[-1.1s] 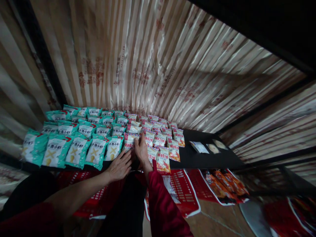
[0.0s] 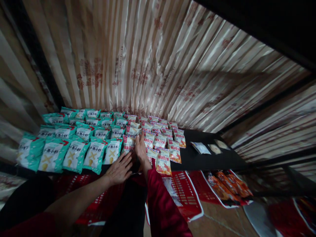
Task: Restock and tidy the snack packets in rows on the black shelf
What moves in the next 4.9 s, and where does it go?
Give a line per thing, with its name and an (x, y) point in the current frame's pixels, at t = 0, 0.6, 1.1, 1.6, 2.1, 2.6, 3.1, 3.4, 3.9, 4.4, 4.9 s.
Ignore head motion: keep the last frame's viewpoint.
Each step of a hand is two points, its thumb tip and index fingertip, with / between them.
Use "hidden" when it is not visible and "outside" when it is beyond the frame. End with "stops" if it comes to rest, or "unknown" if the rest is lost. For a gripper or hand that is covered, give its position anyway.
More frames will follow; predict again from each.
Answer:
red and white snack packet: (152, 157) (152, 157) (149, 164) (149, 163) (150, 162) (150, 154) (150, 153) (150, 151) (149, 149) stops
left hand: (132, 172)/(133, 163) (132, 173)/(135, 161) (132, 173)/(136, 161) (133, 173)/(136, 161) (132, 173)/(136, 161) (132, 173)/(135, 162) (132, 173)/(136, 162) (134, 176)/(139, 166) (137, 172)/(142, 164) stops
right hand: (138, 136)/(141, 130) (149, 145)/(152, 139) (152, 158)/(153, 151) (146, 159)/(150, 150) (146, 160)/(153, 150) (147, 155)/(156, 145) (147, 155)/(159, 147) (147, 154)/(158, 146) (147, 152)/(158, 144) (146, 153)/(156, 146) (152, 150)/(157, 144)

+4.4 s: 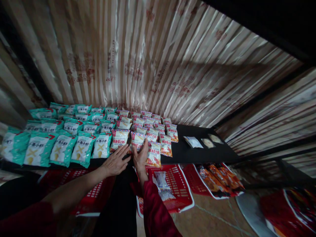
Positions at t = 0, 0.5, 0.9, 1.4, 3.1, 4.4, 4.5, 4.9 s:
right hand: (135, 146)/(146, 139) (141, 143)/(147, 137) (150, 132)/(147, 132) (145, 130)/(145, 129) unknown

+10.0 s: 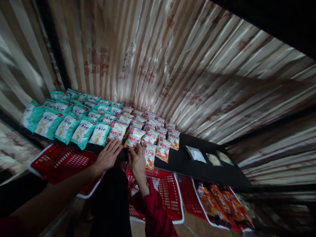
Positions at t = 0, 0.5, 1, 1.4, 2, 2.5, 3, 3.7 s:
left hand: (117, 154)/(123, 147) (120, 142)/(121, 143) (119, 145)/(118, 147) (119, 144)/(121, 144) (116, 159)/(122, 150) (106, 159)/(109, 149) (128, 169)/(129, 160) (136, 204)/(134, 189)
right hand: (131, 153)/(129, 146) (132, 152)/(131, 144) (134, 151)/(133, 143) (132, 152)/(130, 144) (131, 148)/(134, 139) (141, 153)/(141, 145) (149, 166)/(151, 156) (150, 172)/(148, 162)

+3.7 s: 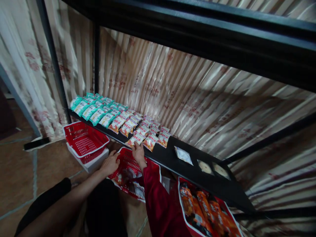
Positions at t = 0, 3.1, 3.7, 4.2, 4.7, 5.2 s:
left hand: (117, 160)/(119, 154) (123, 176)/(122, 175) (131, 132)/(135, 129) (132, 128)/(134, 123) (132, 125)/(134, 121) (132, 124)/(132, 119)
right hand: (134, 147)/(134, 142) (130, 177)/(130, 175) (137, 128)/(138, 126) (136, 125)/(137, 121) (135, 123)/(135, 119) (139, 120)/(138, 120)

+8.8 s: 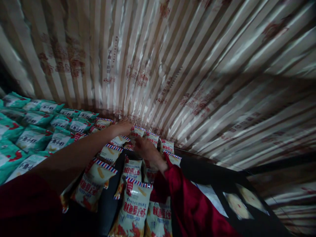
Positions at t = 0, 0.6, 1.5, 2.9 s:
left hand: (130, 133)/(132, 130) (129, 130)/(131, 131) (138, 146)/(141, 148) (129, 176)/(130, 165)
right hand: (136, 148)/(135, 140) (135, 140)/(138, 130) (131, 164)/(127, 164) (129, 148)/(128, 148)

